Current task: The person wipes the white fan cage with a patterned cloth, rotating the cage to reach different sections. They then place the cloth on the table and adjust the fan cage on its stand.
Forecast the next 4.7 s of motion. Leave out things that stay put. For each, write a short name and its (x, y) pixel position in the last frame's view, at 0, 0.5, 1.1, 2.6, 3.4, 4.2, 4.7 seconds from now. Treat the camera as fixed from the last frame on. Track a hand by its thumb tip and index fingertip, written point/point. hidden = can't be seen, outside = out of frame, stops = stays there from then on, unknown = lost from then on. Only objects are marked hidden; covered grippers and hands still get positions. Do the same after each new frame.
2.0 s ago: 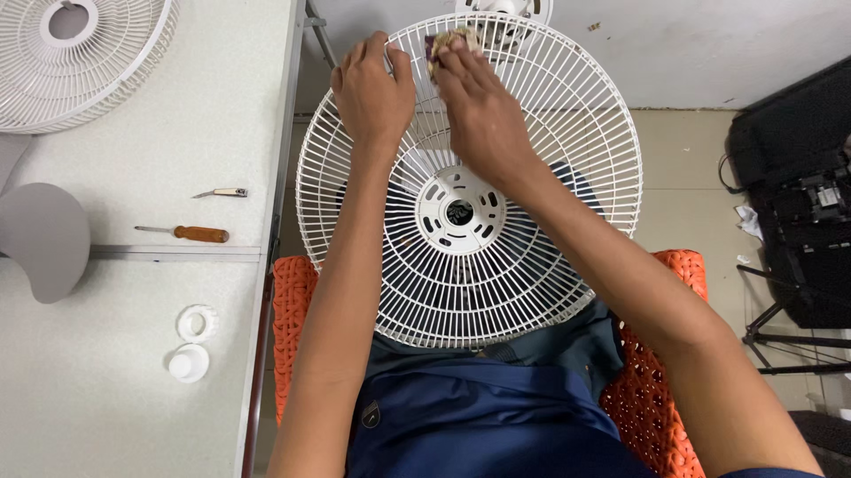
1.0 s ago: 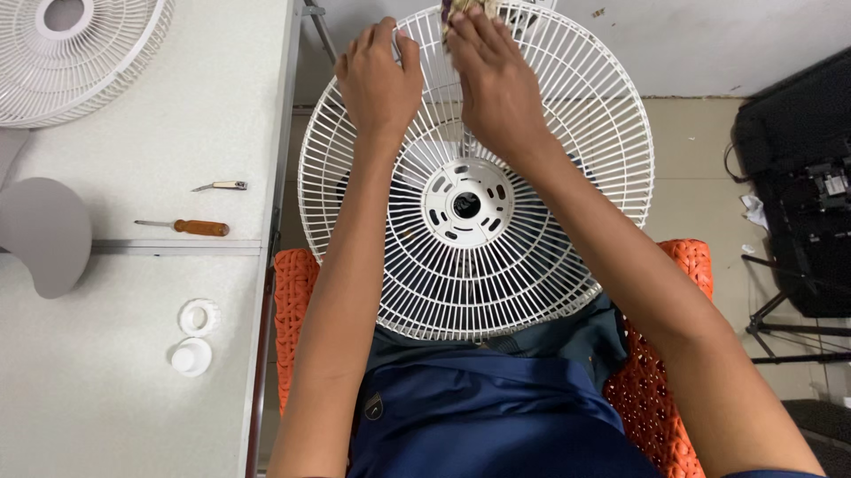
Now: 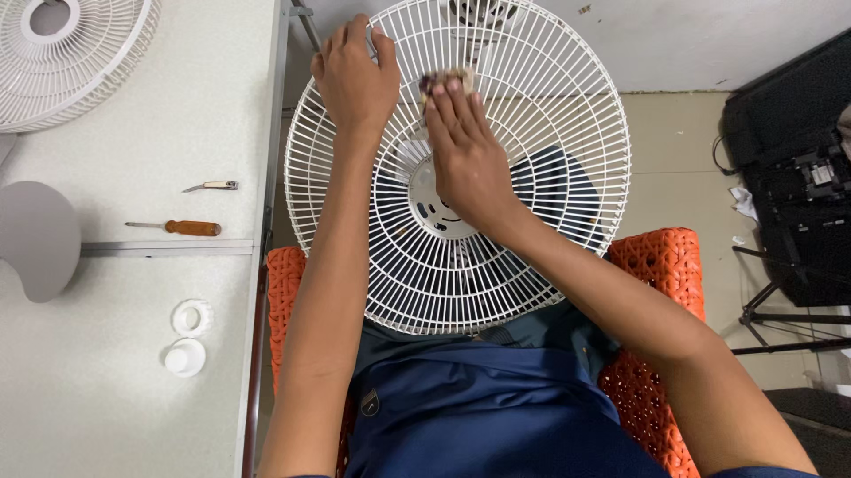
patterned cloth: (445, 85) (453, 92) (464, 26) (460, 59) (477, 22) (481, 35) (495, 17)
left hand: (377, 33)/(365, 19) (380, 37)/(367, 20) (378, 42)/(366, 28) (367, 45)/(354, 31) (367, 47)/(349, 31) stops
right hand: (443, 131)/(433, 98) (441, 133)/(437, 96) (457, 72)/(458, 33) (468, 110)/(447, 83) (480, 74)/(462, 36) (492, 90)/(469, 48) (480, 79)/(487, 23)

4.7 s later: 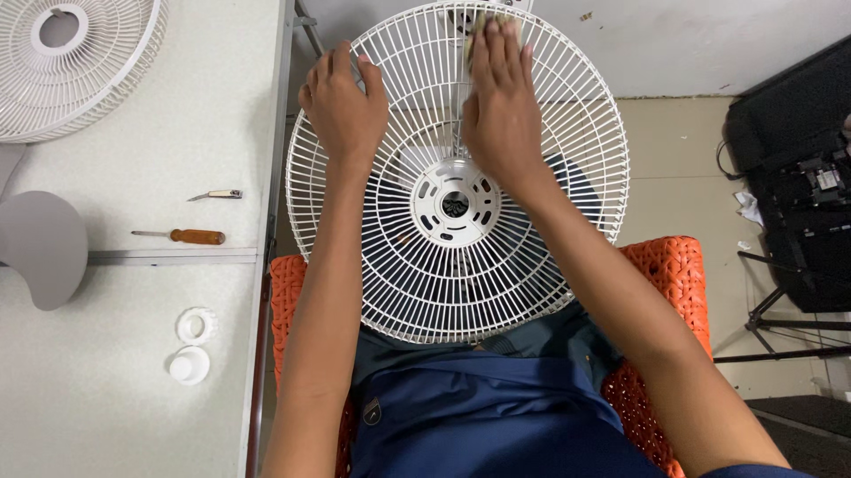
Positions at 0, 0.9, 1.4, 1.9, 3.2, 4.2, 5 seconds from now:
patterned cloth: (493, 29) hidden hidden (477, 47) outside hidden hidden
left hand: (364, 61)/(346, 46) (363, 69)/(343, 52) (354, 72)/(337, 56) (355, 78)/(335, 63) (441, 34)/(430, 21) (444, 28)/(435, 13) (438, 25)/(431, 11)
right hand: (479, 89)/(485, 35) (468, 16)/(483, 8) (461, 25)/(475, 18) (435, 109)/(471, 56) outside (475, 23)/(482, 33) (479, 25)/(492, 15)

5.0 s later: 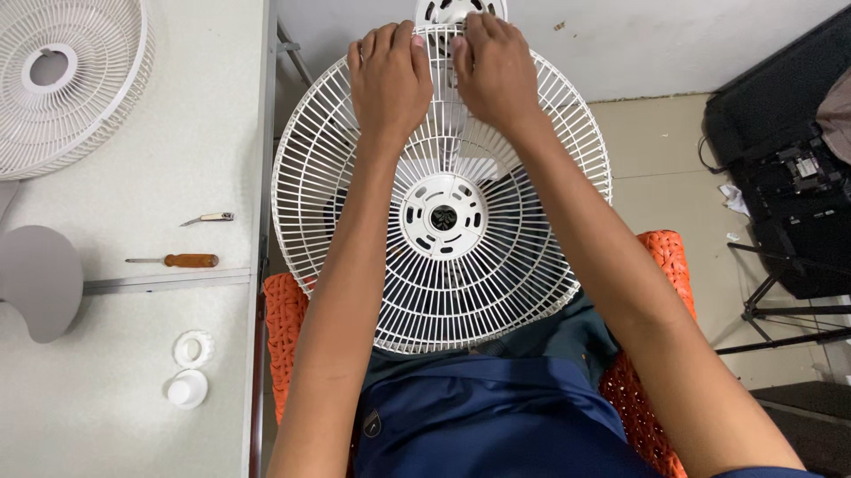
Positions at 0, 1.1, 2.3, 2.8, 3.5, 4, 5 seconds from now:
patterned cloth: hidden hidden (466, 94) (472, 81) (482, 63) (531, 53) (445, 4)
left hand: (417, 41)/(410, 27) (412, 45)/(400, 29) (404, 31)/(392, 14) (415, 43)/(402, 23) (411, 46)/(400, 29) (410, 43)/(398, 24) (368, 28)/(369, 48)
right hand: (458, 39)/(471, 29) (477, 31)/(481, 35) (457, 137)/(452, 104) (474, 28)/(478, 34) (471, 102)/(472, 73) (541, 35)/(537, 57) outside

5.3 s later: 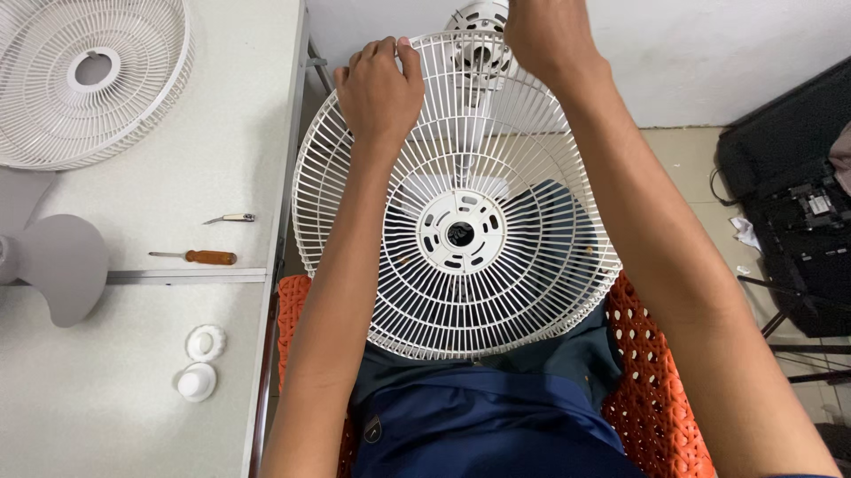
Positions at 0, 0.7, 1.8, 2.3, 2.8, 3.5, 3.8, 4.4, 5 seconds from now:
white wire fan cage: (460, 232) (463, 228) (459, 227) (455, 211) (477, 232) stops
patterned cloth: (477, 25) (475, 41) (505, 44) (500, 128) (474, 181) (455, 186) (458, 186) (465, 182) (464, 191)
left hand: (403, 42)/(397, 50) (402, 48)/(399, 67) (400, 65)/(386, 57) (411, 102)/(395, 75) (462, 163)/(465, 139) (444, 172)/(449, 162) (439, 167)/(453, 164) (439, 176)/(445, 169) (455, 182)/(452, 178)
right hand: (514, 1)/(503, 5) (452, 74)/(452, 45) (512, 75)/(509, 54) (546, 112)/(511, 115) (481, 160)/(475, 151) (482, 184)/(486, 174) (464, 182)/(460, 171) (492, 161)/(487, 156) (472, 173)/(471, 153)

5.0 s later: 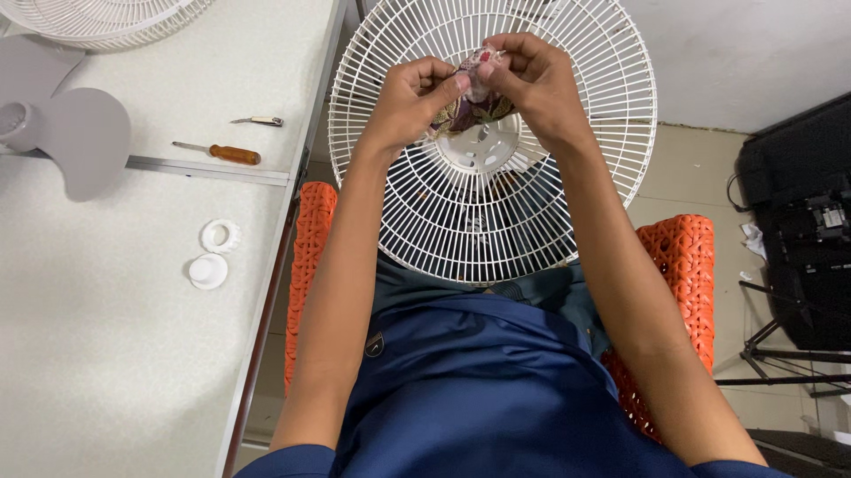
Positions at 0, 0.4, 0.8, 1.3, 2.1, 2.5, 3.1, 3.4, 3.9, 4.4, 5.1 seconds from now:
white wire fan cage: (480, 131) (480, 131) (480, 131) (480, 131) (480, 131) (480, 131) (480, 131) (480, 131) (480, 131) (489, 122) (504, 126)
patterned cloth: (473, 94) (475, 98) (462, 88) (469, 70) (458, 72) (472, 70) (473, 93) (472, 96) (474, 100) (494, 71) (540, 37)
left hand: (467, 83)/(464, 83) (463, 85)/(462, 94) (449, 60)/(456, 70) (452, 67)/(452, 73) (445, 61)/(446, 61) (443, 74)/(447, 65) (438, 76)/(447, 71) (436, 79)/(448, 74) (451, 94)/(452, 71) (344, 79)/(331, 68) (348, 91)/(346, 85)
right hand: (484, 71)/(486, 53) (485, 71)/(488, 64) (481, 82)/(481, 80) (493, 70)/(493, 64) (478, 83)/(477, 76) (487, 66)/(484, 56) (496, 77)/(487, 77) (519, 73)/(495, 88) (470, 101)/(470, 87) (500, 71)/(489, 57) (538, 34)/(523, 11)

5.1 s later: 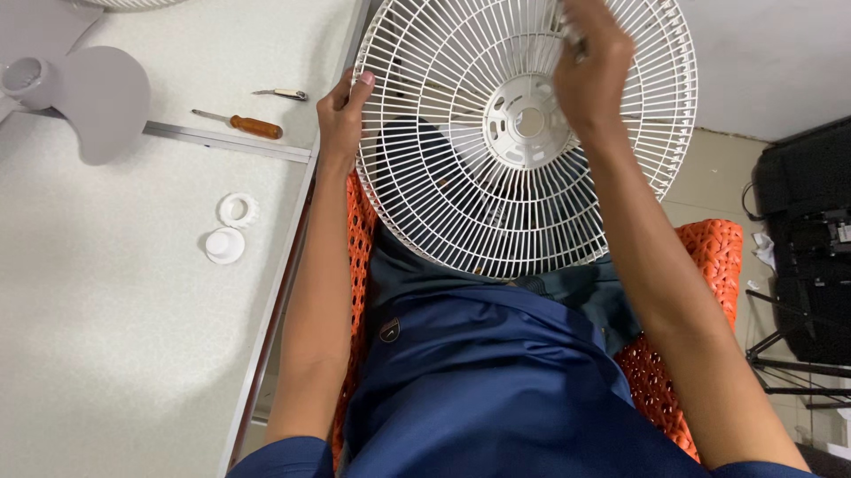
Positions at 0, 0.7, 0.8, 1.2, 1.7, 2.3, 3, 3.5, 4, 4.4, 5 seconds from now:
white wire fan cage: (528, 122) (530, 121) (529, 121) (528, 113) (526, 113) (526, 110) (526, 109) (521, 113) (531, 111) (539, 101) (545, 103)
patterned cloth: (572, 33) (559, 21) (566, 25) (515, 36) (499, 58) (497, 50) (475, 75) (488, 73) (462, 56) (519, 58) (489, 45)
left hand: (371, 77)/(367, 71) (371, 79)/(369, 73) (369, 78)/(365, 73) (369, 80)/(370, 76) (369, 80)/(374, 79) (369, 75)/(371, 76) (366, 76)/(375, 80) (369, 84)/(377, 93) (398, 60)/(362, 50) (415, 49)/(371, 29) (425, 55)/(380, 29)
right hand: (570, 30)/(557, 6) (570, 48)/(569, 1) (567, 44)/(561, 0) (498, 101)/(492, 67) (495, 108)/(489, 70) (495, 98)/(482, 73) (492, 104)/(471, 74) (506, 110)/(482, 85) (481, 103)/(466, 63) (529, 95)/(513, 60) (505, 100)/(494, 61)

